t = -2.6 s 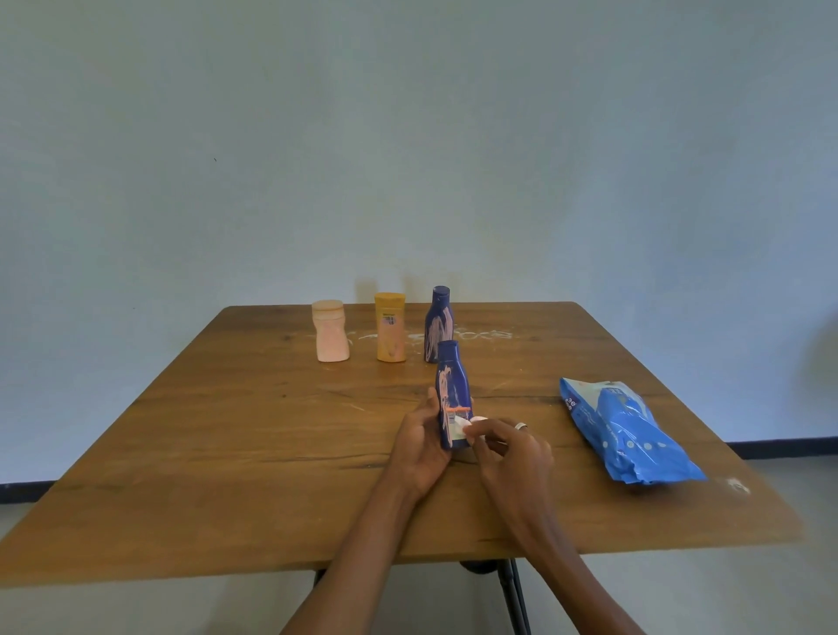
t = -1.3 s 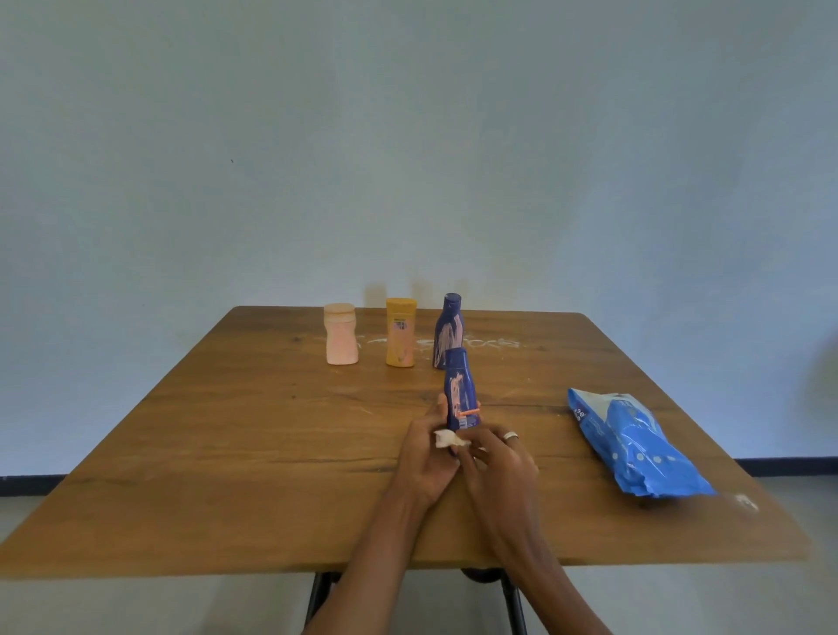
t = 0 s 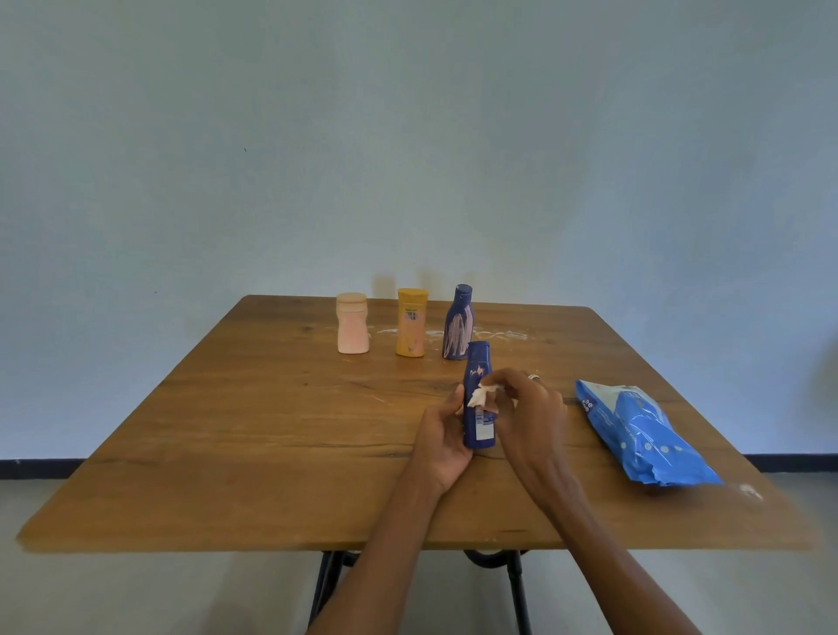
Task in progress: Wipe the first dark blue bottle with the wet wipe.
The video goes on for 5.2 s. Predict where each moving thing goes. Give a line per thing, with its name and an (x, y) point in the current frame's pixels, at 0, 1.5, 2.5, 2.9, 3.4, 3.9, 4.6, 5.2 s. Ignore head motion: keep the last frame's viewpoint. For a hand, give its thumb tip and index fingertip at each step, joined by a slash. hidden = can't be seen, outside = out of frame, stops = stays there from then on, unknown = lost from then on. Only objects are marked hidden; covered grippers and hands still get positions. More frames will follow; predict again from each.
dark blue bottle: (479, 395) (481, 395) (482, 397) (486, 402) (482, 396) (494, 404) (479, 391) (483, 392)
white wet wipe: (481, 395) (469, 396) (466, 378) (493, 348) (495, 367) (486, 359) (462, 407) (465, 447)
left hand: (467, 391)/(482, 389) (470, 402)/(486, 396) (473, 396)/(485, 390) (474, 394)/(486, 391) (468, 393)/(486, 388) (480, 396)/(497, 395) (445, 386)/(478, 393) (457, 382)/(485, 392)
right hand: (493, 396)/(486, 383) (475, 410)/(472, 393) (475, 398)/(467, 370) (497, 354)/(498, 334) (500, 368)/(499, 355) (495, 348)/(479, 348) (472, 432)/(456, 397) (474, 488)/(457, 451)

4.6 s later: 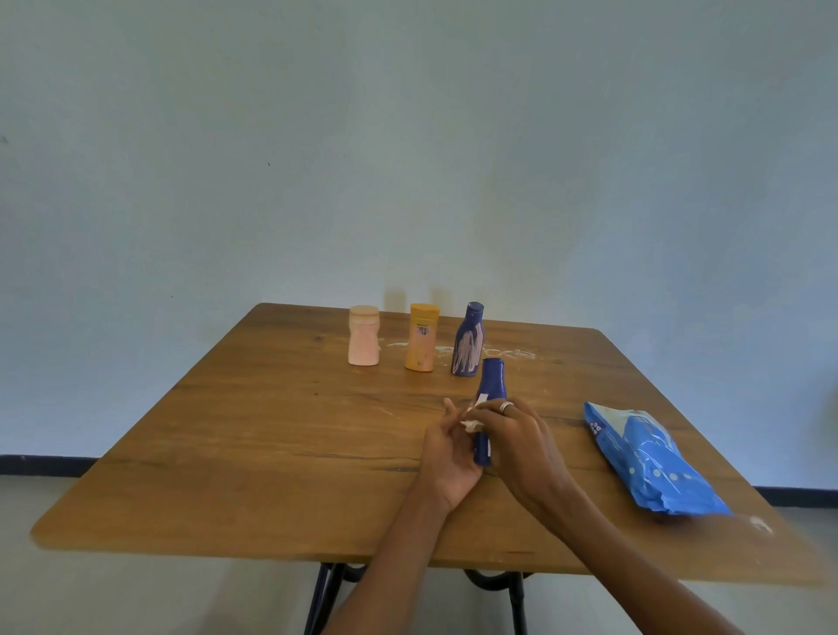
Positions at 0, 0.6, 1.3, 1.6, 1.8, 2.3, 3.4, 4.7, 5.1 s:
dark blue bottle: (488, 408) (493, 411) (485, 411) (484, 405) (491, 408) (495, 433) (496, 434) (490, 422) (520, 368)
white wet wipe: (471, 424) (474, 464) (509, 436) (508, 416) (510, 405) (501, 400) (505, 420) (528, 459) (545, 402)
left hand: (455, 402)/(487, 411) (467, 399)/(494, 410) (468, 404)/(498, 413) (478, 408)/(500, 411) (486, 405)/(497, 404) (520, 435)/(508, 416) (483, 411)/(499, 416) (510, 413)/(495, 400) (533, 370)/(517, 357)
right hand: (481, 450)/(466, 414) (480, 507)/(465, 469) (506, 441)/(508, 424) (508, 419)/(508, 404) (512, 407)/(513, 394) (507, 398)/(502, 385) (510, 425)/(505, 407) (531, 463)/(527, 443) (550, 404)/(545, 389)

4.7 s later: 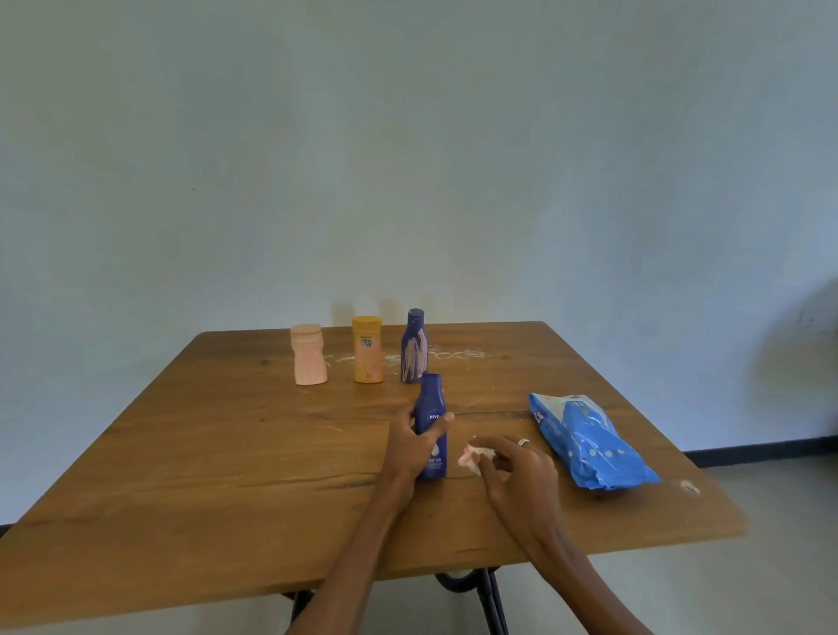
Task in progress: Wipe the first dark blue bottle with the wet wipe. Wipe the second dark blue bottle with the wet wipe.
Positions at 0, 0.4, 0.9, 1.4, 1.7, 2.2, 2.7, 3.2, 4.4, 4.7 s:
dark blue bottle: (431, 426) (456, 370) (471, 346) stops
dark blue bottle: (414, 347) (414, 347) (414, 347) (414, 347) (414, 347) (414, 347) (415, 346) (414, 347) (409, 416) (401, 416)
white wet wipe: (471, 457) (485, 399) (493, 374) (490, 376) (483, 376) (454, 372) (445, 373) (445, 366) (416, 371) (410, 396)
left hand: (452, 414)/(438, 403) (474, 370)/(457, 358) (486, 351)/(472, 338) (483, 357)/(459, 338) (477, 366)/(454, 341) (421, 369)/(413, 368) (435, 366)/(399, 356) (435, 358)/(405, 351) (433, 439)/(405, 410) (429, 437)/(398, 410)
right hand: (475, 461)/(469, 441) (490, 400)/(485, 386) (500, 372)/(494, 362) (496, 373)/(489, 362) (488, 373)/(485, 361) (459, 372)/(455, 356) (449, 373)/(446, 357) (449, 368)/(447, 353) (423, 370)/(419, 353) (418, 398)/(412, 380)

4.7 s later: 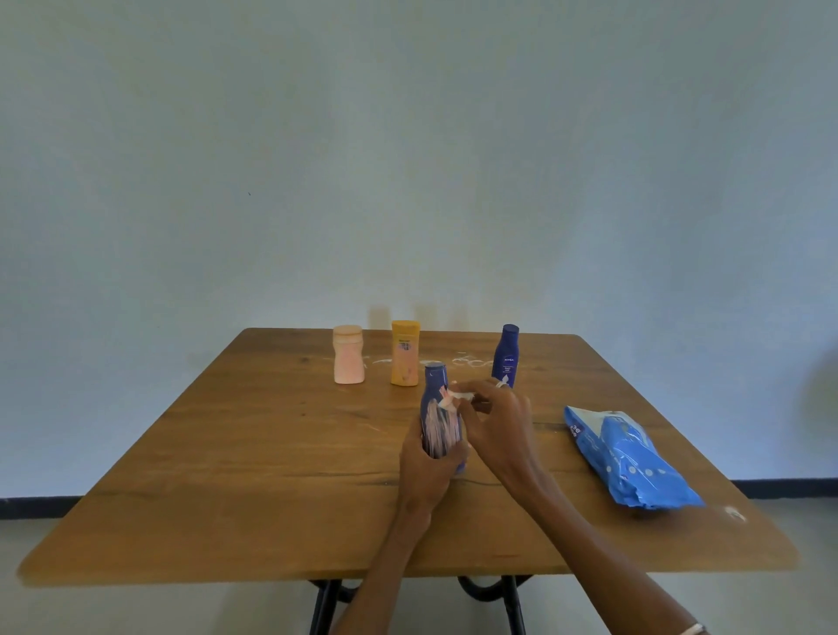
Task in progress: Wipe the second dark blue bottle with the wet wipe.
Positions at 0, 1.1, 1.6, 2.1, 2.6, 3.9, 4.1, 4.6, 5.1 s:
white wet wipe: (450, 399) (462, 404) (458, 426) (460, 414) (461, 407) (429, 473) (433, 469) (425, 455) (428, 442)
left hand: (466, 442)/(435, 413) (438, 414)/(461, 414) (441, 420)/(461, 415) (446, 420)/(465, 419) (443, 424)/(461, 417) (425, 422)/(446, 427) (427, 423)/(448, 426) stops
right hand: (457, 402)/(453, 384) (469, 407)/(463, 386) (468, 431)/(458, 411) (469, 419)/(460, 400) (466, 416)/(462, 395) (429, 478)/(426, 461) (428, 478)/(433, 449) (421, 460)/(450, 404) (421, 447)/(455, 389)

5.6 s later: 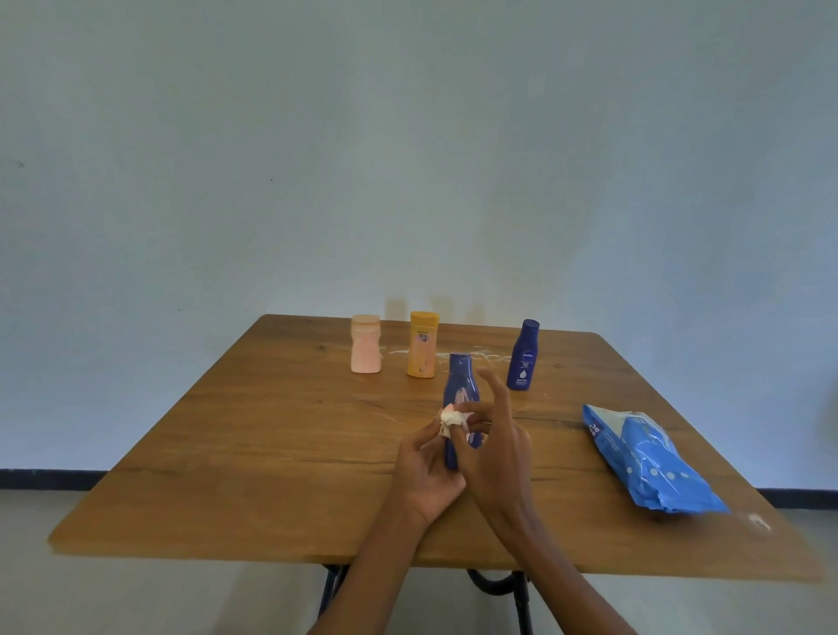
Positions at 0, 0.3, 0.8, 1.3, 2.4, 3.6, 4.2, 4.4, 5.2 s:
white wet wipe: (453, 418) (453, 424) (455, 417) (454, 398) (488, 376) (462, 454) (476, 367) (488, 355) (501, 343)
left hand: (452, 421)/(472, 417) (452, 419)/(472, 417) (456, 428)/(469, 417) (458, 422)/(468, 414) (466, 427)/(475, 417) (444, 414)/(464, 416) (458, 424)/(478, 422) (468, 421)/(472, 418) (471, 431)/(483, 426)
right hand: (446, 422)/(484, 368) (449, 427)/(477, 373) (452, 427)/(457, 387) (461, 414)/(461, 387) (491, 380)/(491, 360) (467, 464)/(460, 443) (482, 366)/(481, 349) (494, 349)/(490, 344) (506, 334)/(492, 329)

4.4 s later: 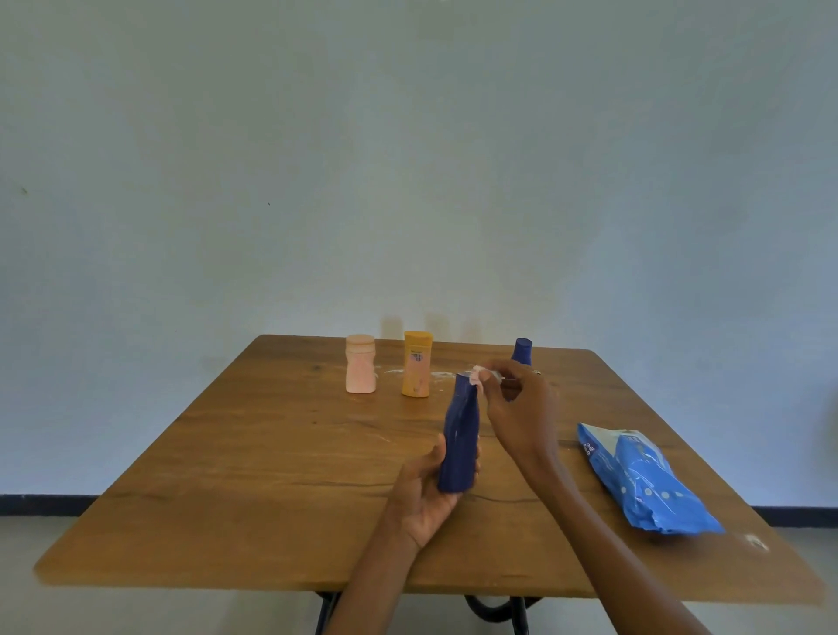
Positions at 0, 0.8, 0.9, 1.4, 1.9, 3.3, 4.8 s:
white wet wipe: (479, 376) (491, 364) (480, 385) (496, 389) (489, 405) (483, 442) (484, 485)
left hand: (459, 442)/(465, 438) (462, 453)/(476, 447) (464, 455)/(476, 446) (473, 449)/(474, 450) (472, 453)/(460, 430) (486, 472)/(459, 433) (454, 451)/(466, 448)
right hand: (484, 369)/(481, 364) (496, 355)/(481, 350) (483, 375)/(471, 368) (499, 380)/(497, 375) (500, 418)/(502, 395) (488, 447)/(484, 434) (484, 491)/(485, 471)

